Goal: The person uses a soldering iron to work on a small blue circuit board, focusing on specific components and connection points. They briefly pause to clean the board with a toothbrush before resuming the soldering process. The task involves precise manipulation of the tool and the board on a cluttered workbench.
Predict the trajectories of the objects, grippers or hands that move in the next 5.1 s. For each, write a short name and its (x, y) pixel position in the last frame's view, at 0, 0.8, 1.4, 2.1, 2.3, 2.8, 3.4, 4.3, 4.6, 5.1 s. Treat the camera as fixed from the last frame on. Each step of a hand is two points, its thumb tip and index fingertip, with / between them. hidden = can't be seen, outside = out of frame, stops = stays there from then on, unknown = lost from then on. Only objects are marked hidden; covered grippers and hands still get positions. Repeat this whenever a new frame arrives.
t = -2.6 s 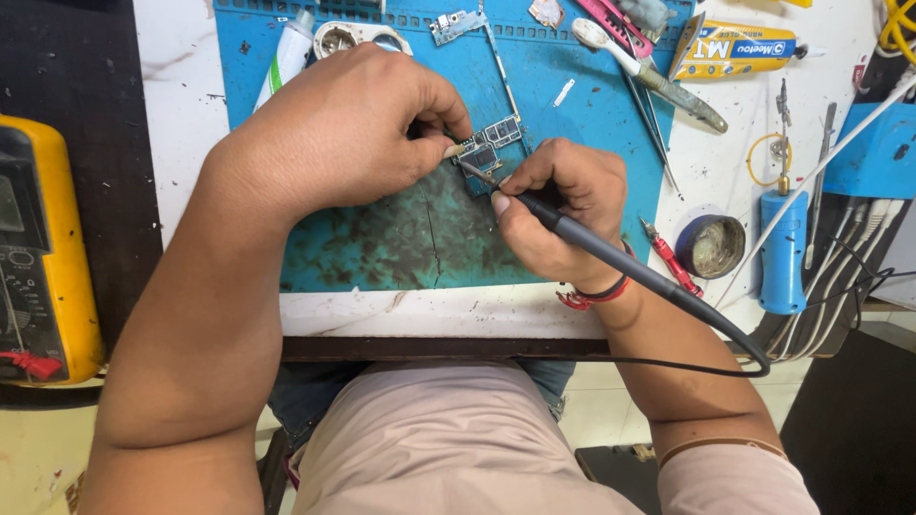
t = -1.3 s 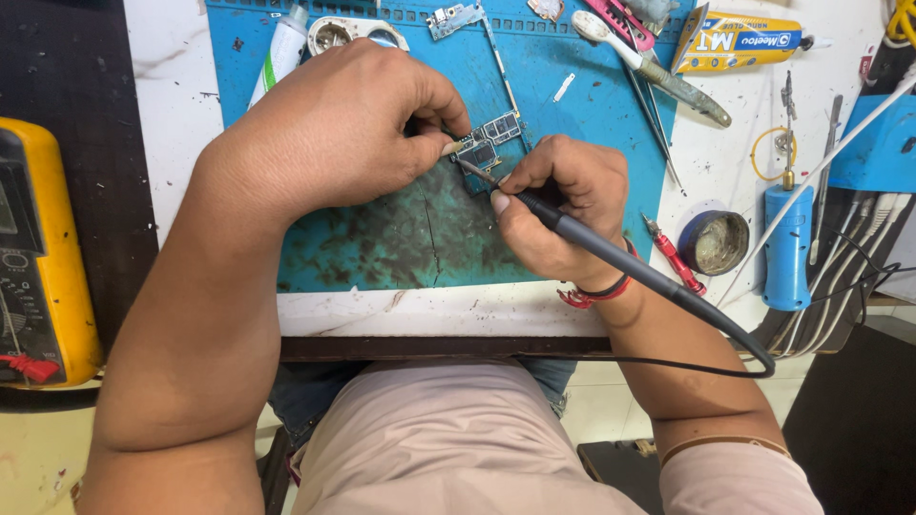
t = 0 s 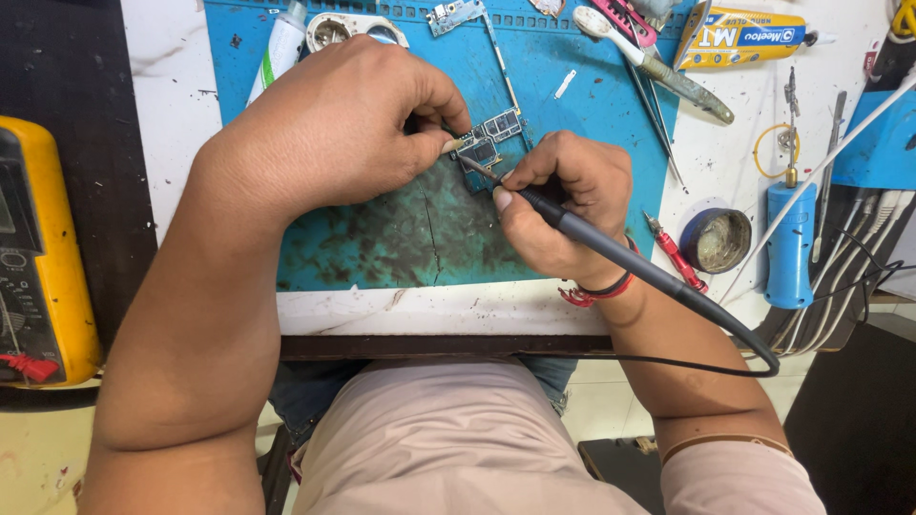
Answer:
grey soldering iron: (600, 243) (600, 244) (599, 243) (599, 243) (600, 242) (646, 242) (665, 212) (650, 222) (672, 274) (622, 343)
small blue circuit board: (487, 143) (487, 143) (488, 145) (486, 145) (487, 144) (485, 142) (482, 142) (461, 214) (464, 217) (475, 220)
left hand: (436, 141)/(457, 122) (434, 140)/(459, 121) (436, 141)/(459, 124) (433, 142)/(458, 124) (433, 141)/(458, 123) (433, 139)/(458, 121) (474, 204)/(436, 111) (439, 272)/(423, 211) (458, 270)/(433, 199) (459, 276)/(454, 215)
right hand: (506, 190)/(526, 187) (506, 192)/(526, 189) (506, 191)/(525, 187) (505, 192)/(525, 189) (504, 193)/(524, 189) (548, 184)/(568, 182) (588, 142)/(603, 137) (562, 155)/(578, 154) (588, 209)/(598, 215) (564, 277)/(582, 268)

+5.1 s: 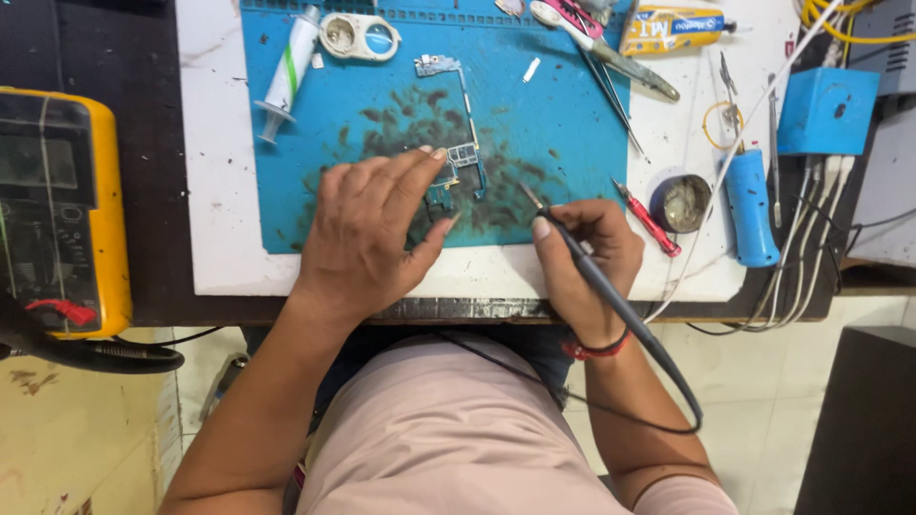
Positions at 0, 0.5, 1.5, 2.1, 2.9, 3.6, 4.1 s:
grey soldering iron: (598, 280) (558, 277) (549, 276) stops
left hand: (444, 219)/(434, 153) (443, 233)/(437, 193) stops
right hand: (541, 222)/(557, 212) (491, 226)/(509, 221) (481, 227)/(498, 224) stops

